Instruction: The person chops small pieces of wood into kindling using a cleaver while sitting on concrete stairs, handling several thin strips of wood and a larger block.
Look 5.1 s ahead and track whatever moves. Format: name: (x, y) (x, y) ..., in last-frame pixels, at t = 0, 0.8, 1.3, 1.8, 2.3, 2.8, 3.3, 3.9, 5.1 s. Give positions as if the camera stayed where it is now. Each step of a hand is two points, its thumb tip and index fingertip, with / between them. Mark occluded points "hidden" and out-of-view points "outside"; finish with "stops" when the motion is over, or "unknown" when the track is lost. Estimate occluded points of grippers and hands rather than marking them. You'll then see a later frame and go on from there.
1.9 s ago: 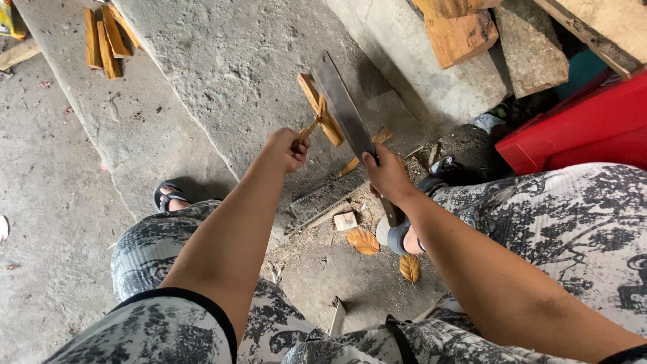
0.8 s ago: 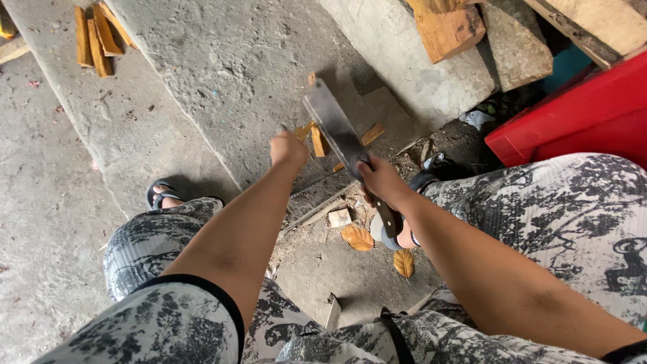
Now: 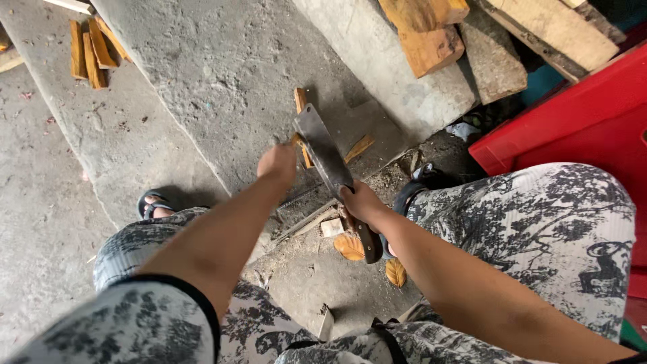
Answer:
cleaver: (333, 170) (351, 137) (363, 122) (358, 96) (335, 78) (327, 83) (345, 70) (340, 56) (337, 61)
thin wood strip: (296, 140) (299, 113) (329, 107) stops
orange wood stick: (303, 126) (303, 126) (310, 116) (313, 107) (311, 109) (309, 107) (319, 102) (322, 75) (315, 93)
left hand: (287, 157)/(284, 156) (306, 121)/(305, 130) (290, 166)/(314, 166) (317, 96)/(306, 95) (321, 113)/(320, 103) (319, 109)/(318, 103) (319, 128)/(302, 101) (326, 79)/(320, 79) (293, 124)/(282, 106)
right hand: (342, 189)/(341, 194) (357, 166)/(357, 174) (366, 155)/(364, 159) (365, 134)/(363, 142) (344, 123)/(348, 130) (342, 128)/(349, 138) (355, 113)/(359, 126) (350, 97)/(359, 113) (357, 98)/(372, 114)

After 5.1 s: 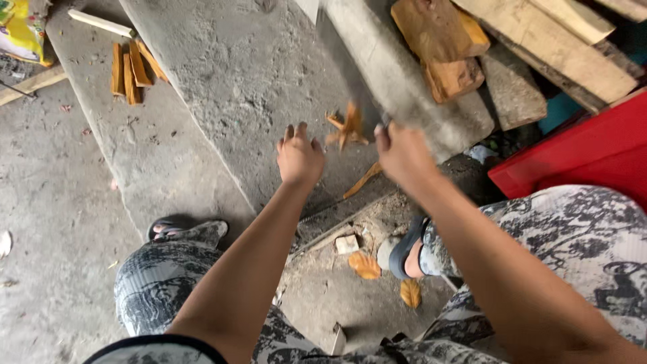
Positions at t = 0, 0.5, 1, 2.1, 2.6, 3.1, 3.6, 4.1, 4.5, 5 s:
cleaver: (362, 86) (367, 117) (410, 36) (387, 110) (369, 101) (424, 9) (396, 78) (357, 91) (384, 65) (378, 58)
orange wood stick: (350, 124) (357, 139) (367, 56) (364, 132) (354, 130) outside (376, 110) (353, 121) (376, 57) (371, 57)
left hand: (314, 143)/(304, 125) (309, 145)/(299, 117) (308, 143)/(301, 113) (307, 141)/(310, 123) (321, 143)/(322, 130) (305, 148)/(308, 138) (312, 145)/(314, 131) (316, 139)/(317, 126) (320, 141)/(314, 120) (308, 149)/(307, 126)
right hand: (380, 122)/(393, 137) (380, 149)/(388, 157) (399, 101)/(408, 81) (390, 122)/(395, 123) (376, 117)/(382, 115) (417, 43)/(413, 76) (410, 96)/(417, 91) (372, 117)/(377, 119) (387, 104)/(398, 94) (391, 85)/(397, 91)

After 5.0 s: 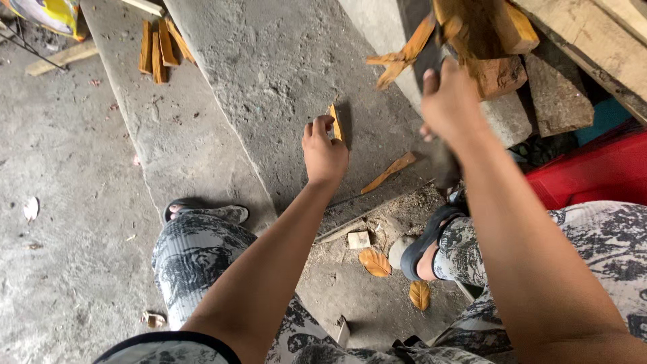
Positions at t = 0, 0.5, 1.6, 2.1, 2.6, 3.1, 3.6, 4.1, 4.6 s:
cleaver: (425, 56) (388, 115) (385, 138) (382, 137) (366, 157) stops
orange wood stick: (406, 53) (380, 120) (360, 322) (360, 322) (360, 322) (360, 322) (360, 322) (371, 302) (370, 313)
short wood splinter: hidden (384, 234) (384, 234) (384, 234) (384, 234) (384, 234) (384, 234) (396, 218) (389, 235)
left hand: (331, 144)/(331, 120) (374, 116)/(366, 96) (353, 168)/(349, 171) (341, 210)/(342, 208) (350, 247)/(351, 252) (355, 322)/(353, 325) (348, 313)/(349, 317) (366, 302)/(367, 306) (360, 303)/(359, 307)
right hand: (426, 84)/(431, 91) (389, 140)/(393, 147) (390, 157)/(394, 167) (389, 158)/(400, 157) (402, 229)/(411, 231) (385, 232)/(396, 230) (388, 231)/(398, 227) (402, 214)/(409, 214) (392, 223)/(400, 221)

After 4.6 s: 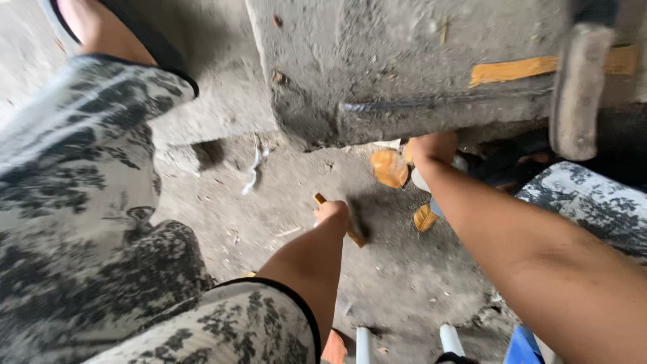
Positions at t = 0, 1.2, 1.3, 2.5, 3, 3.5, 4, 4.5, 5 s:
cleaver: (586, 40) (511, 191) (535, 184) (621, 254) stops
orange wood stick: (340, 219) (481, 305) (508, 311) hidden hidden hidden hidden hidden hidden
short wood splinter: (409, 151) (620, 316) outside stops
left hand: (333, 188)/(329, 189) (485, 48)/(467, 34) (495, 33)/(488, 20) (641, 238)/(628, 199) outside/(625, 195) outside unknown
right hand: (417, 123)/(429, 123) (564, 187)/(540, 191) (616, 193)/(593, 195) unknown

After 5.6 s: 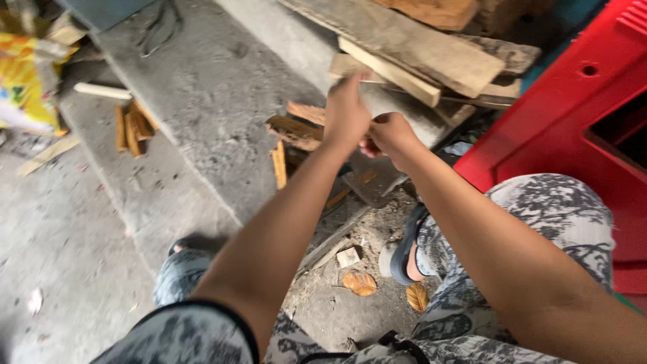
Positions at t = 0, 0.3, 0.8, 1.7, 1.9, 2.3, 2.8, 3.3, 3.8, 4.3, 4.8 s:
cleaver: (354, 184) (354, 184) (329, 166) (323, 162) (318, 149) (319, 152) (308, 152) (326, 179) (326, 183) (324, 130) (349, 126)
straight orange wood block: (318, 117) (303, 144) (291, 183) (287, 174) (288, 172) (282, 174) (289, 176) (292, 181) (295, 184) (311, 177) (325, 168)
wood chunk with bark: (296, 133) (296, 133) (296, 133) (289, 135) (299, 112) (305, 131) stops
left hand: (359, 99)/(366, 75) (320, 170)/(318, 141) (299, 191)/(282, 177) (297, 182)/(285, 178) (298, 177)/(286, 173) (290, 179)/(277, 168) (294, 178)/(282, 167) (293, 177)/(283, 166) (297, 181)/(286, 168) (309, 167)/(302, 160) (331, 162)/(325, 154)
right hand: (356, 122)/(361, 137) (323, 145)/(344, 151) (342, 186)/(350, 192) (338, 192)/(343, 186) (326, 170)/(335, 174) (328, 170)/(340, 182) (323, 202)/(325, 194) (339, 222)/(343, 209) (334, 216)/(340, 209) (334, 184)/(346, 183) (350, 174)/(363, 174)

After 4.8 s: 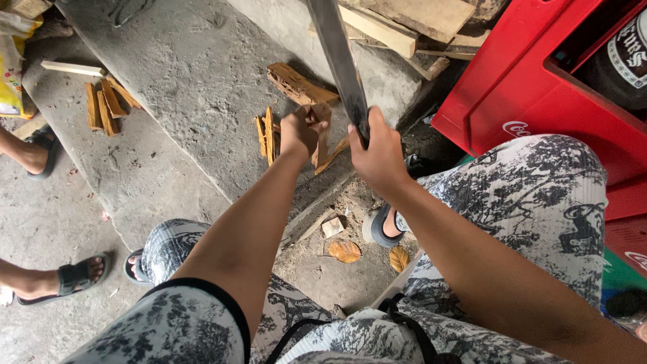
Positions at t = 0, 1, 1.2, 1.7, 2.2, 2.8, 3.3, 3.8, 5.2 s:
cleaver: (346, 76) (328, 87) (329, 86) (317, 100) (338, 29) (310, 61) (298, 99) (300, 101) (312, 52)
straight orange wood block: (319, 131) (324, 126) (323, 126) (309, 141) (286, 33) (274, 69) (293, 135) (283, 121) (283, 50)
left hand: (325, 124)/(319, 116) (323, 115)/(316, 111) (324, 116)/(316, 110) (305, 146)/(291, 118) (281, 164)/(273, 156) (261, 170)/(260, 165) (269, 166)/(268, 158) (265, 166)/(259, 157) (262, 163)/(256, 156)
right hand: (349, 129)/(363, 129) (348, 147)/(357, 139) (347, 151)/(356, 140) (341, 149)/(350, 135) (336, 78)/(349, 73) (318, 96)/(330, 94) (323, 142)/(333, 137) (315, 126)/(327, 107) (325, 115)/(335, 100)

